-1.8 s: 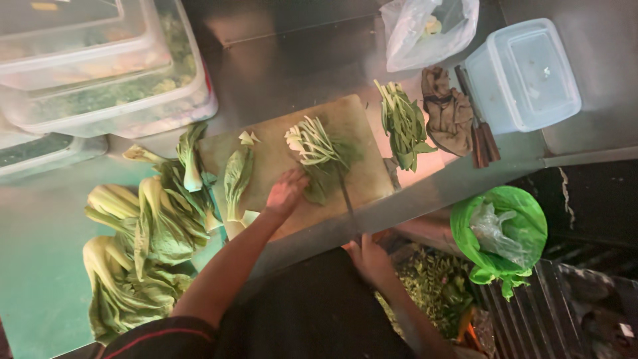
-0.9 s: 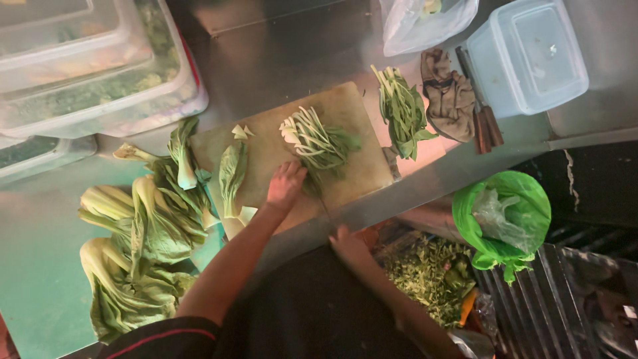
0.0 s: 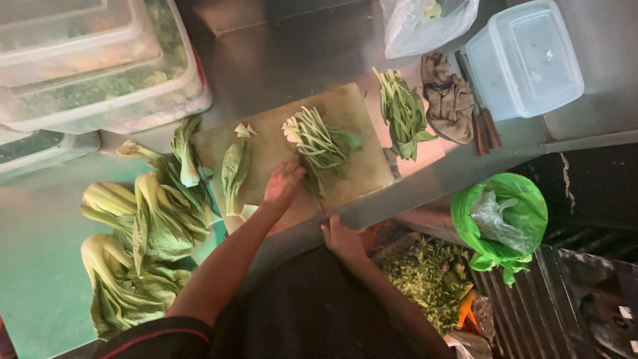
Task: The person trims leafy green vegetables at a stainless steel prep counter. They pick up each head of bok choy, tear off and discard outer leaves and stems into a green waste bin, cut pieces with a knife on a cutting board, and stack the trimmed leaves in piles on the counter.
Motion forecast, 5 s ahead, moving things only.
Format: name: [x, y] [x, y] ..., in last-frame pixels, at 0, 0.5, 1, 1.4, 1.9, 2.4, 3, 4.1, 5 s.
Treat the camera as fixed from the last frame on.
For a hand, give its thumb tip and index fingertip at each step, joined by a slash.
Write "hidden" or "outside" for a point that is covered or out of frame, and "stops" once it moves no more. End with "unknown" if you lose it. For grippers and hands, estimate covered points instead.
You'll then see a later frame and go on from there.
kitchen knife with brown handle: [318, 197] [347, 223] [326, 201] [334, 192] [337, 174] [334, 148] [371, 144] [324, 131] [333, 140]
bunch of sliced bok choy strips: [318, 145] [318, 144] [322, 143] [324, 144] [340, 122] [340, 124] [388, 112] stops
left hand: [299, 179]/[304, 171] [300, 178]/[304, 173] [293, 148]/[298, 130] [290, 144]/[296, 129] [293, 161]/[282, 139] [288, 133]/[285, 133] [291, 140]/[283, 137] [284, 158]/[279, 148] [426, 55]/[434, 34]
right hand: [322, 225]/[334, 223] [369, 271]/[362, 271] [340, 235]/[350, 231] [344, 225]/[353, 224] [346, 209]/[354, 205] [342, 180]/[349, 178] [368, 172]/[376, 173] [323, 162]/[327, 148] [426, 32]/[410, 28]

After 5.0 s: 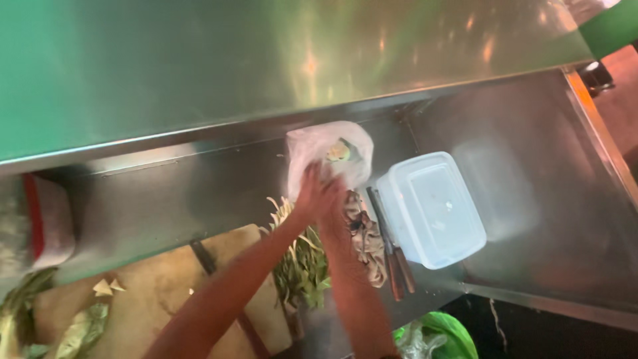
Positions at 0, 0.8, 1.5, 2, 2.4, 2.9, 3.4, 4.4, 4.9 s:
bok choy leaf with pale stem: [82, 334] [82, 334] [82, 334] [87, 330] [171, 306] [146, 323] [168, 311] [187, 301] [187, 315]
small pale stem trimmings: [108, 287] [98, 291] [139, 286] [174, 314] [201, 337] hidden hidden hidden hidden
pale bok choy stem piece: hidden hidden outside outside [158, 345] [184, 342] [204, 358] hidden hidden
left hand: [338, 191]/[342, 175] [138, 312]/[122, 283] outside/[110, 355] outside [157, 352]/[164, 338] [193, 346]/[183, 333] outside/[208, 358] [219, 332]/[216, 316] outside
right hand: [339, 168]/[326, 160] [172, 339]/[179, 296] [158, 283]/[155, 276] [182, 329]/[194, 321] [205, 302]/[196, 321] [184, 317]/[178, 326] [210, 338]/[196, 347] [220, 343]/[221, 318] [193, 309]/[195, 286]

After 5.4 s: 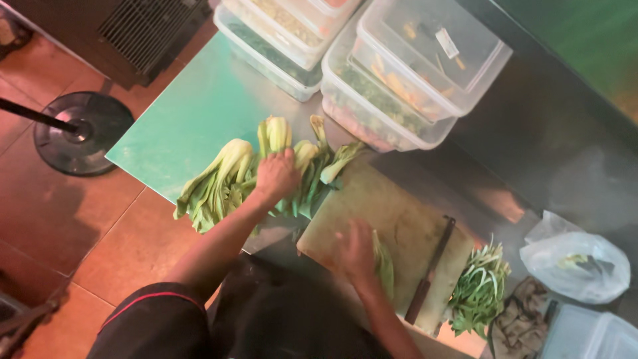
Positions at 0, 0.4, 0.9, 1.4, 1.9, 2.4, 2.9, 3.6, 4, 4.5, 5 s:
bok choy leaf with pale stem: [383, 264] [383, 264] [383, 264] [383, 264] [383, 264] [383, 264] [383, 264] [383, 264] [383, 264] [383, 264] [367, 246]
broad bok choy leaves: hidden hidden [341, 203] [377, 259] [357, 263] [404, 285] [394, 263] [391, 281] [381, 271] [350, 247] [348, 266]
left hand: [293, 168]/[288, 158] [285, 175]/[274, 158] [318, 202]/[322, 187] [347, 237]/[363, 211] [372, 238]/[375, 223] [377, 218]/[385, 212] [401, 261]/[404, 257] [385, 238]/[382, 239] [384, 244]/[387, 245] [341, 213]/[351, 203] [349, 227]/[366, 231]
right hand: [338, 234]/[350, 220] [302, 207]/[309, 198] [368, 235]/[368, 228] [383, 275]/[380, 268] [379, 250]/[374, 244] [427, 267]/[427, 253] [412, 261]/[424, 247] [416, 280]/[421, 265] [402, 260]/[413, 251] [387, 264]/[395, 257] [355, 237]/[365, 228]

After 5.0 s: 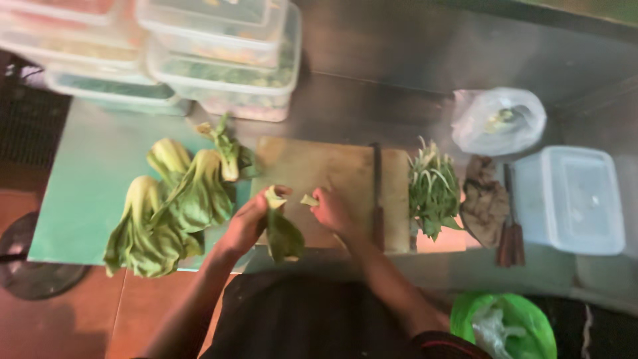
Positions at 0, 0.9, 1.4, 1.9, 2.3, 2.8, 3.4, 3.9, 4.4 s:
kitchen knife with brown handle: [378, 197] [378, 197] [378, 197] [378, 197] [378, 197] [378, 197] [378, 197] [376, 191] [372, 212]
bok choy leaf with pale stem: [317, 207] [264, 212] [216, 237] [140, 272] [145, 246] [163, 228] [156, 223] [266, 218] [276, 211]
broad bok choy leaves: [282, 229] [286, 198] [258, 230] [213, 273] [217, 260] [222, 255] [212, 253] [259, 224] [264, 216]
thin bok choy stalk with root end: [210, 134] [210, 134] [210, 134] [210, 134] [210, 134] [210, 134] [226, 149] [314, 196] [311, 194]
head of bok choy: [201, 192] [201, 192] [201, 192] [201, 192] [201, 192] [212, 189] [214, 198] stops
left hand: [260, 195]/[286, 192] [283, 208]/[285, 177] [261, 231]/[258, 220] [207, 242]/[208, 237] [218, 232]/[217, 228] [228, 223]/[227, 217] [215, 220]/[215, 203] [317, 223]/[321, 201] [332, 216]/[335, 193]
right hand: [309, 206]/[314, 194] [295, 203]/[290, 197] [278, 234]/[268, 227] [230, 186]/[229, 172] [187, 187]/[178, 169] [224, 169]/[220, 161] [243, 143]/[248, 140] [370, 217]/[389, 208] [360, 240]/[370, 236]

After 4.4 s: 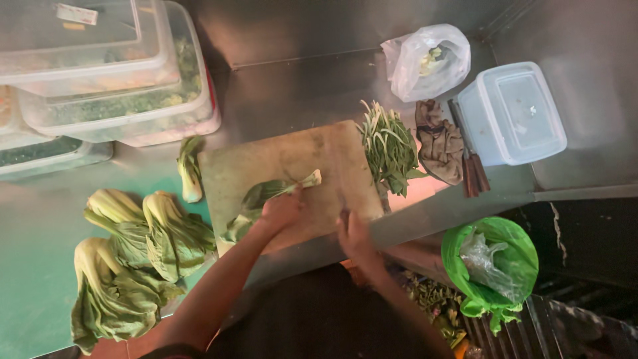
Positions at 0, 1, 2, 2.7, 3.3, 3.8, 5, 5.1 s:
kitchen knife with brown handle: [340, 189] [330, 222] [332, 172] stops
bok choy leaf with pale stem: [239, 226] [241, 224] [263, 248] [277, 221] [271, 244] [259, 251] [298, 202] [296, 200]
broad bok choy leaves: [236, 229] [238, 227] [263, 252] [274, 221] [270, 248] [259, 255] [300, 206] [298, 204]
thin bok choy stalk with root end: [276, 191] [276, 191] [268, 197] [282, 220] [277, 232] [261, 241] [293, 196] [292, 194]
bok choy root end piece: hidden [318, 177] [318, 177] [318, 177] [318, 177] [310, 191] hidden hidden
left hand: [304, 205]/[300, 182] [307, 205]/[300, 179] [266, 232]/[269, 215] [283, 232]/[273, 212] [265, 243]/[266, 217] [253, 238]/[257, 219] [286, 163]/[275, 151] [287, 162]/[279, 150]
right hand: [338, 219]/[346, 211] [347, 269]/[355, 263] [297, 203]/[293, 194] [298, 217]/[289, 211] [297, 224]/[291, 212] [309, 198]/[304, 188] [297, 193]/[308, 181] [303, 196]/[312, 182]

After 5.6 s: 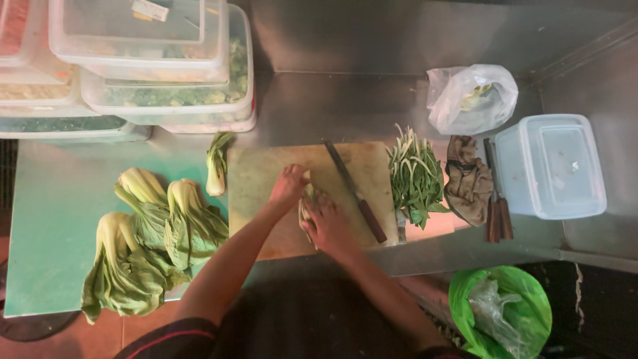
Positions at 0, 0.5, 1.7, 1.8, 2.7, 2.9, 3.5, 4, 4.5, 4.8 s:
kitchen knife with brown handle: [355, 191] [355, 191] [355, 192] [352, 192] [327, 214] [327, 215] [363, 250] [325, 218] [329, 238] [347, 278]
left hand: [309, 175]/[308, 163] [309, 172]/[309, 163] [304, 183]/[309, 172] [308, 184]/[309, 172] [312, 188]/[311, 172] stops
right hand: [304, 220]/[307, 196] [295, 222]/[303, 196] [362, 224]/[369, 209] [357, 230]/[364, 218] [330, 241]/[338, 234] [329, 240]/[338, 239] [365, 287]/[374, 286] [325, 241]/[336, 240] [333, 272]/[343, 270] [365, 330]/[368, 322]

